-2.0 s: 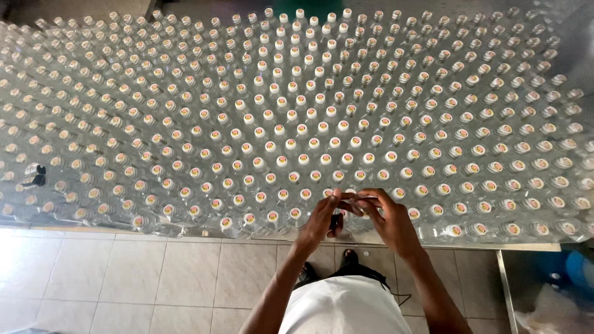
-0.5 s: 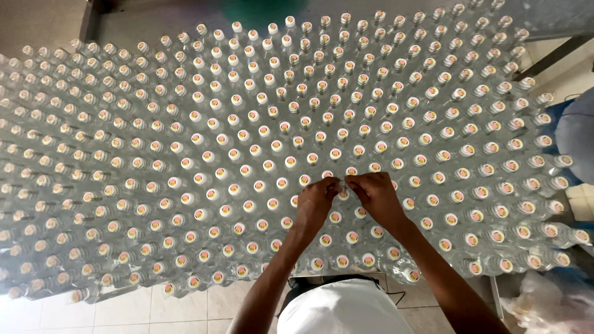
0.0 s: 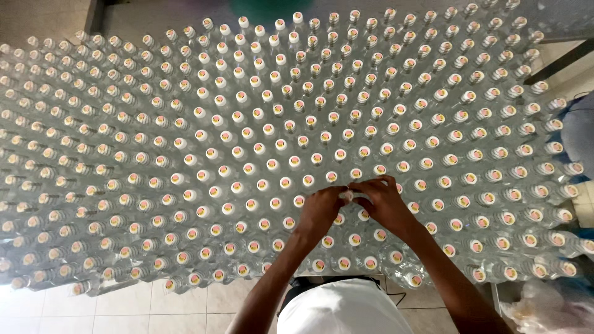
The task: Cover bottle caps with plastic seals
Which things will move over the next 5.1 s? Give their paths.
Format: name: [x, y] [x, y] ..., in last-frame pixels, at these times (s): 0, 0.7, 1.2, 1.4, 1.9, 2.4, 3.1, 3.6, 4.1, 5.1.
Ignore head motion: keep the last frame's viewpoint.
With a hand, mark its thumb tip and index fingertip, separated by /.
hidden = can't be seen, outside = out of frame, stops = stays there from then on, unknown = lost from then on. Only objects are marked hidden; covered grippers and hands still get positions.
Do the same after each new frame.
bunch of plastic seals: hidden hidden hidden [319, 212] [231, 318] outside [162, 224] hidden hidden [133, 286]
clear plastic cap seal: hidden hidden hidden hidden [233, 292] [159, 303] [175, 220] [185, 214] [192, 212] hidden
left hand: [346, 199]/[348, 188] [341, 202]/[343, 183] [338, 204]/[342, 189] [333, 211]/[331, 195] [217, 290]/[250, 291] [138, 311]/[162, 294] [174, 221]/[177, 214] [180, 219]/[188, 207] [192, 223]/[192, 206] [121, 256]/[158, 259]
right hand: [356, 197]/[349, 184] [355, 199]/[347, 184] [357, 200]/[347, 186] [347, 209]/[339, 195] [233, 301]/[227, 286] [170, 305]/[166, 293] [180, 220]/[173, 216] [189, 214]/[186, 209] [199, 216]/[189, 207] [124, 284]/[122, 268]

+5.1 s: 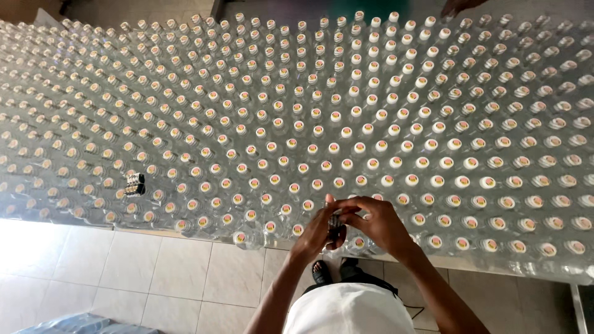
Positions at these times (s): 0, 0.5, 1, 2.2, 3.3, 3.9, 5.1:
bunch of plastic seals: [334, 227] [335, 234] [365, 186] [374, 167] hidden hidden [353, 206]
clear plastic cap seal: [337, 211] [362, 218] [389, 186] [394, 170] [390, 172] [389, 174] hidden
left hand: [330, 196]/[354, 206] [353, 216]/[358, 214] [391, 191]/[388, 181] [394, 170]/[393, 162] [390, 171]/[388, 166] [386, 181]/[388, 172] [348, 173]/[374, 181]
right hand: [338, 221]/[335, 205] [368, 222]/[366, 208] [398, 187]/[395, 182] [400, 170]/[394, 167] [396, 176]/[397, 177] [396, 184]/[398, 167] [358, 203]/[356, 186]

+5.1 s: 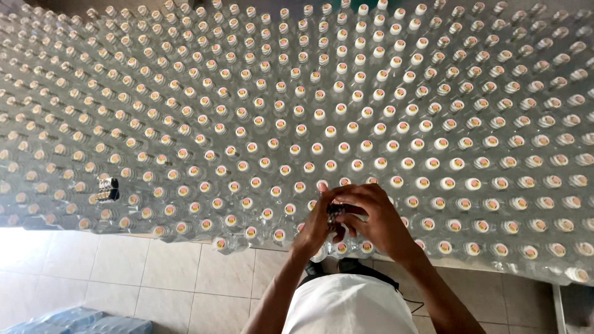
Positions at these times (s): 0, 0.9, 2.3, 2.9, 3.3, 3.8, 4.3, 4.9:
bunch of plastic seals: [334, 217] [344, 244] hidden hidden hidden [383, 205] [380, 241] [391, 218]
clear plastic cap seal: hidden [351, 222] [400, 172] [399, 178] [396, 178] hidden hidden hidden
clear plastic cap seal: hidden hidden hidden hidden hidden hidden [390, 217] [426, 218]
left hand: [328, 183]/[356, 189] [348, 212]/[367, 226] [394, 174]/[398, 169] [393, 185]/[397, 175] [388, 184]/[392, 175] [380, 172]/[392, 177] [380, 204]/[403, 212] [421, 228]/[420, 211]
right hand: [338, 215]/[336, 198] [357, 228]/[355, 218] [407, 171]/[402, 163] [406, 182]/[399, 174] [404, 184]/[400, 176] [413, 198]/[412, 180] [397, 229]/[399, 206] [427, 220]/[432, 213]

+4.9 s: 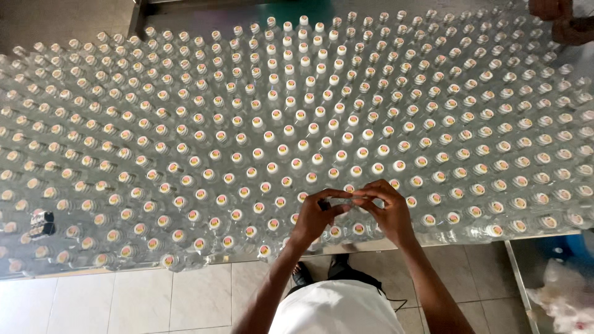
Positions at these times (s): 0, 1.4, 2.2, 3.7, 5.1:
bunch of plastic seals: [324, 205] hidden [334, 206] hidden [358, 212]
clear plastic cap seal: [354, 199] [356, 169] hidden hidden hidden
clear plastic cap seal: hidden hidden [340, 189] [379, 162] hidden
left hand: [350, 209]/[349, 194] [351, 175]/[355, 166] [335, 179]/[352, 193] [378, 163]/[379, 155] [364, 181]/[377, 200]
right hand: [355, 202]/[357, 194] [363, 172]/[359, 165] [343, 198]/[345, 182] [386, 163]/[380, 158] [368, 198]/[369, 185]

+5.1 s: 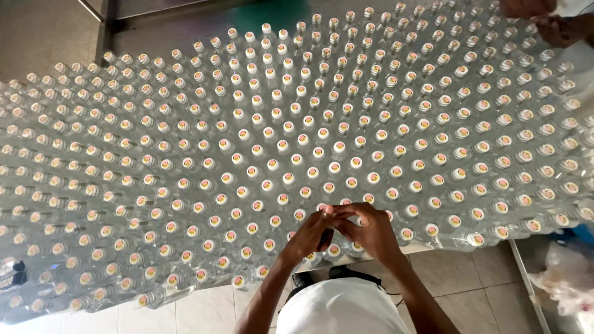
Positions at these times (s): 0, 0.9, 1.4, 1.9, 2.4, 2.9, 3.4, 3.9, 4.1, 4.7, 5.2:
bunch of plastic seals: [326, 238] [358, 170] hidden hidden hidden hidden hidden [308, 257] [282, 279] [209, 307] [200, 217]
clear plastic cap seal: [331, 214] [378, 169] [375, 169] [373, 165] [375, 173] [378, 174] [377, 173] hidden hidden hidden hidden
clear plastic cap seal: hidden hidden hidden hidden hidden hidden hidden hidden hidden [216, 274] [217, 204]
left hand: [329, 205]/[347, 221] [374, 171]/[375, 166] [367, 168]/[373, 162] [365, 169]/[372, 158] [366, 170]/[373, 162] [370, 175]/[375, 170] [358, 164]/[360, 157] [298, 223]/[327, 230] [270, 247]/[295, 267] [198, 273]/[227, 271] [218, 208]/[217, 200]
right hand: [334, 224]/[334, 211] [386, 170]/[384, 164] [382, 166]/[381, 159] [377, 164]/[379, 162] [383, 173]/[383, 170] [378, 182]/[378, 163] [380, 180]/[376, 163] [307, 245]/[302, 241] [286, 264]/[283, 259] [228, 271]/[222, 260] [221, 204]/[216, 198]

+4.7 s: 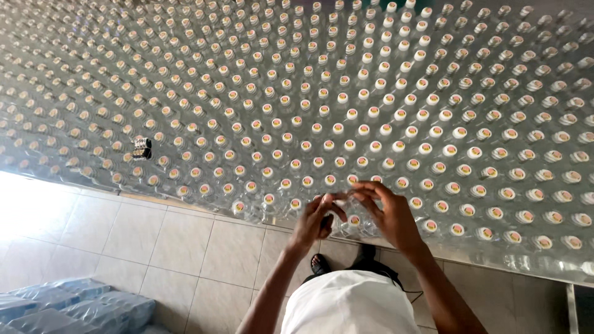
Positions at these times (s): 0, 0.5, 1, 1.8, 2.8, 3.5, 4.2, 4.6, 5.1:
bunch of plastic seals: [326, 224] [327, 147] hidden hidden [314, 169] [311, 166] [365, 131] hidden hidden
clear plastic cap seal: [342, 197] [349, 139] [352, 131] [351, 140] hidden hidden hidden hidden hidden
clear plastic cap seal: hidden hidden hidden hidden [317, 152] [342, 163] [379, 130] [377, 142] [377, 141]
left hand: [328, 189]/[347, 200] [348, 143]/[347, 137] [346, 130]/[350, 125] [346, 147]/[349, 140] [315, 138]/[332, 153] [336, 170]/[337, 160] [374, 134]/[378, 126] [374, 146]/[379, 137] [371, 150]/[375, 142]
right hand: [356, 197]/[352, 185] [357, 139]/[352, 133] [360, 129]/[356, 122] [356, 144]/[352, 130] [315, 158]/[316, 141] [346, 168]/[346, 157] [385, 132]/[383, 125] [385, 147]/[383, 142] [380, 149]/[379, 135]

